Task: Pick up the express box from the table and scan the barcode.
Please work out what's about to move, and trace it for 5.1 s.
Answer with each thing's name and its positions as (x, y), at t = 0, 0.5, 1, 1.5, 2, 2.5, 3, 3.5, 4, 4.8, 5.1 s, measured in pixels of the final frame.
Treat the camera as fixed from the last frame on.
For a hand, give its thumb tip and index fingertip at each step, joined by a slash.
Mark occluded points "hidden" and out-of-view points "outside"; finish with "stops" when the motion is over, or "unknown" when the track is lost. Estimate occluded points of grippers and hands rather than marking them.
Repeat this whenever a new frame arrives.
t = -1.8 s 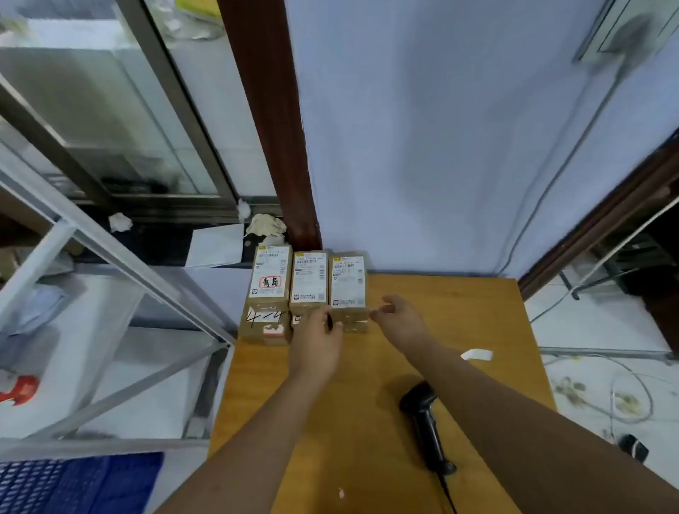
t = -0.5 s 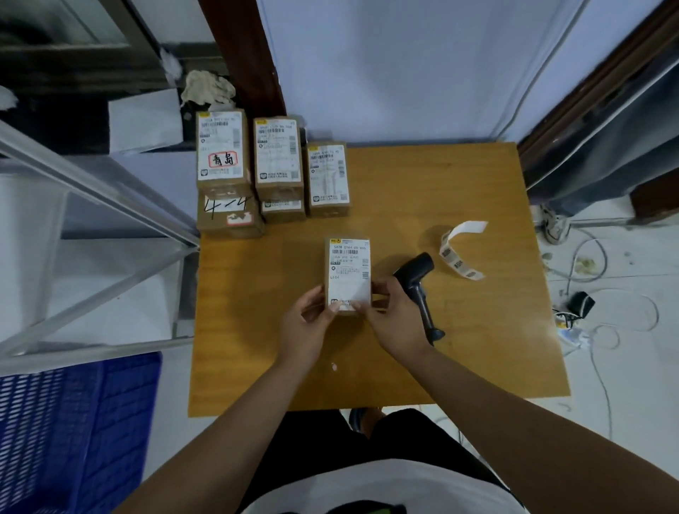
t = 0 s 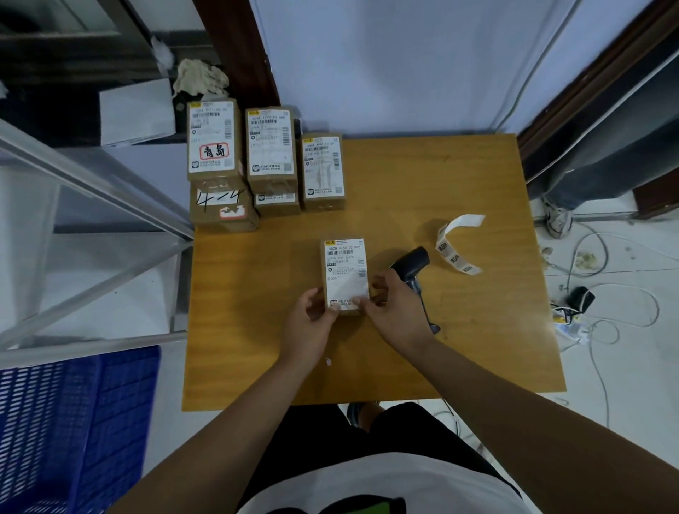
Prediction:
curled white strip of stickers: (446, 242) (446, 242) (457, 230) (422, 230) (367, 244) (350, 269) (312, 264) (286, 286) (266, 303) stops
white sticker with black characters: hidden hidden hidden hidden (376, 266) (348, 279) (300, 289) (309, 299) (344, 288) (337, 283) (295, 297)
left hand: (335, 301)/(318, 285) (382, 280)/(381, 258) (448, 238)/(450, 209) (415, 246)/(423, 204) (359, 238)/(334, 194) (346, 281)/(344, 262) (293, 291)/(291, 286) (299, 297)/(297, 287) (335, 285)/(333, 282) (327, 282)/(331, 281) (288, 296)/(298, 286)
right hand: (357, 295)/(373, 276) (466, 271)/(471, 254) (458, 245)/(451, 237) (445, 241)/(430, 232) (382, 269)/(378, 255) (362, 257)/(352, 272) (312, 276)/(307, 285) (295, 349)/(287, 338) (352, 285)/(358, 292) (390, 276)/(408, 272) (402, 291)/(412, 283)

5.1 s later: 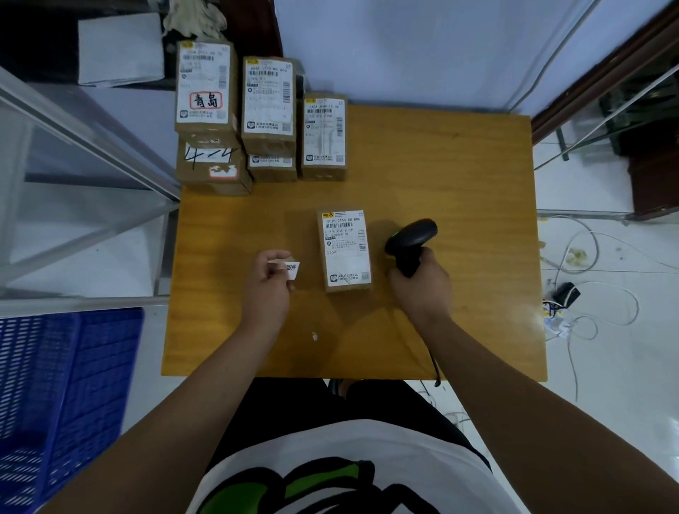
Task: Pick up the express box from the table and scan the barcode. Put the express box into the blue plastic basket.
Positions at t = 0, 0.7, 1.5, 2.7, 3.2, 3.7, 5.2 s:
small cardboard box with white shipping label: (345, 249) (345, 249) (345, 249) (345, 249) (345, 249) (350, 243) outside
black handheld barcode scanner: (410, 251) (366, 232) (404, 235) (419, 252) (419, 252) (419, 252) hidden
white sticker with black characters: (285, 268) (294, 281) (318, 277) (347, 263) (344, 262) (350, 255) outside
left hand: (278, 267)/(289, 257) (293, 277)/(299, 273) (311, 271)/(310, 273) (344, 256)/(334, 252) (341, 254)/(329, 252) (323, 256)/(316, 245) outside
right hand: (398, 271)/(408, 264) (361, 234)/(366, 259) (396, 261)/(409, 247) (353, 258)/(361, 261) (350, 258)/(359, 261) (357, 259)/(366, 253) outside

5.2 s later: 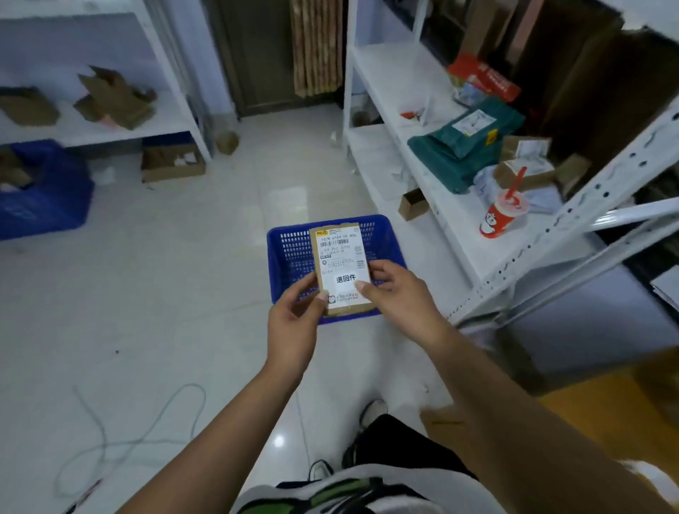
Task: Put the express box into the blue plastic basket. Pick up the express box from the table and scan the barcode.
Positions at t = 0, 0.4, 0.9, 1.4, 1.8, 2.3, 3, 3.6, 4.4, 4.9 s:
small cardboard box with white shipping label: (343, 268) (315, 230) (304, 228) (293, 250) (293, 263) (290, 267) stops
white sticker with black characters: (345, 278) (319, 238) (306, 234) (294, 256) (294, 269) (292, 272) (296, 227) hidden hidden hidden
left hand: (323, 295)/(317, 273) (299, 248)/(299, 235) (296, 244)/(291, 234) (290, 260)/(284, 254) (291, 274)/(289, 267) (293, 278)/(288, 275) (319, 225)/(319, 217) (411, 159)/(421, 151) outside outside
right hand: (359, 283)/(362, 264) (328, 242)/(324, 230) (311, 231)/(309, 227) (297, 255)/(299, 252) (295, 269)/(297, 267) (291, 274)/(294, 269) (324, 227)/(326, 216) (417, 164)/(422, 153) outside outside

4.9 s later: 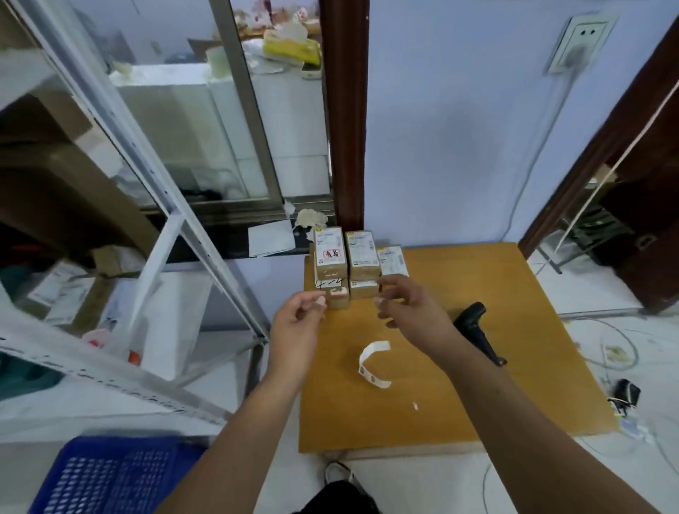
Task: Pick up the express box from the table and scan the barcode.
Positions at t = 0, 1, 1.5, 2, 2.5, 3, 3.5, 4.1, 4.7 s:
cardboard box with red-stamped shipping label: (330, 250) (330, 245) (401, 299) (430, 345) stops
black handheld barcode scanner: (475, 332) (475, 332) (475, 332) (475, 332) (472, 324) (466, 323) (451, 326) (467, 332) (469, 322)
curled white strip of stickers: (365, 362) (365, 362) (365, 362) (365, 362) (365, 362) (365, 362) (365, 362) (365, 362) (406, 349)
left hand: (319, 297)/(326, 292) (322, 258)/(323, 259) (396, 326)/(387, 313) (427, 367)/(415, 357) (411, 364)/(402, 351) (410, 363)/(407, 354) (408, 375)/(410, 365) (377, 349)/(364, 330) (398, 352)/(402, 343)
right hand: (378, 298)/(375, 279) (331, 264)/(339, 244) (413, 313)/(419, 298) (435, 364)/(441, 346) (467, 334)/(487, 317) (460, 316)/(459, 329) (445, 314)/(445, 333) (461, 345)/(470, 338) (457, 321)/(466, 316)

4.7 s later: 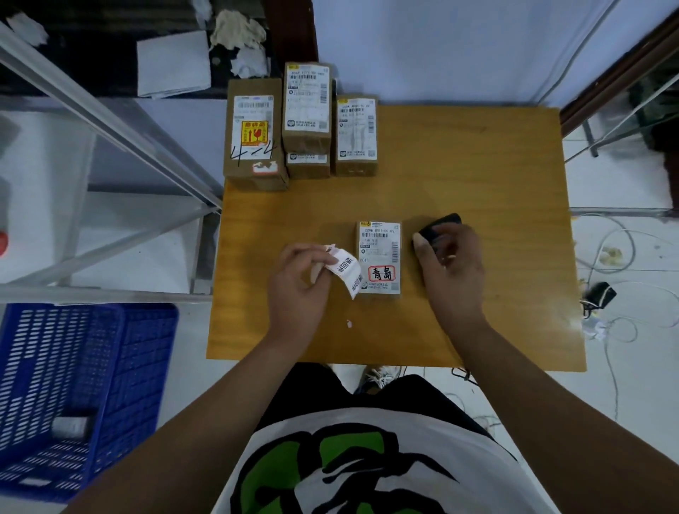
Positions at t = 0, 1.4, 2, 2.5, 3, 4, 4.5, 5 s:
cardboard box with red-stamped shipping label: (379, 258) (379, 258) (379, 258) (379, 258) (379, 258) (379, 258) (380, 258) (237, 277)
black handheld barcode scanner: (439, 237) (435, 251) stops
curled white strip of stickers: (339, 267) (371, 246) (352, 282) (311, 285) (300, 256) (294, 257) stops
white sticker with black characters: hidden (386, 267) (345, 278) (302, 265) (266, 237) (383, 270) (379, 270) (250, 290)
left hand: (325, 271)/(331, 262) (367, 247)/(335, 223) (347, 277)/(345, 263) (288, 263)/(297, 258) (248, 233)/(261, 235) (378, 265)/(374, 262) (362, 266)/(359, 268) (232, 336)/(210, 308)
right hand: (418, 239)/(435, 231) (384, 294)/(378, 280) (347, 300)/(335, 287) (296, 279)/(289, 274) (287, 277)/(294, 265) (390, 269)/(390, 276) (386, 270)/(400, 261) (288, 269)/(272, 270)

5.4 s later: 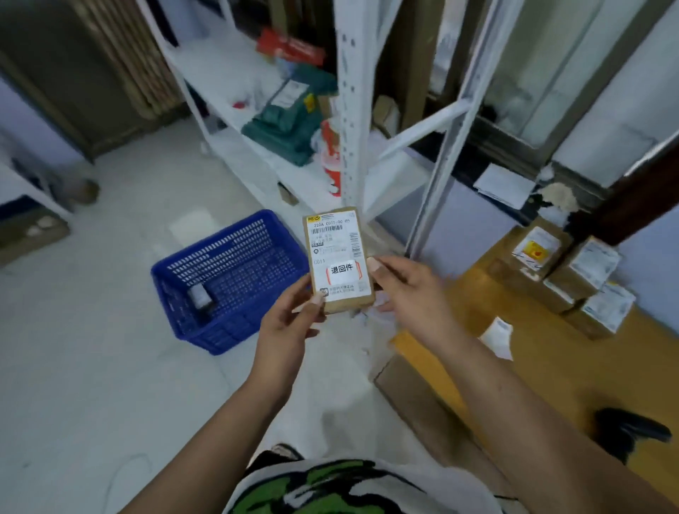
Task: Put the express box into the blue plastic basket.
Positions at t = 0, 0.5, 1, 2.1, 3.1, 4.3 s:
cardboard box with red-stamped shipping label: (338, 259) (141, 272) (136, 244) (206, 278) (188, 256) hidden
white sticker with black characters: (342, 269) (146, 280) (142, 250) (208, 281) hidden hidden
left hand: (318, 296)/(314, 275) (129, 308)/(129, 293) (130, 266)/(130, 262) (210, 287)/(205, 284) (202, 251)/(203, 246) (307, 197)/(324, 185)
right hand: (373, 262)/(359, 261) (164, 266)/(165, 269) (150, 238)/(151, 243) (211, 280)/(212, 280) (204, 247)/(209, 243) (328, 199)/(337, 188)

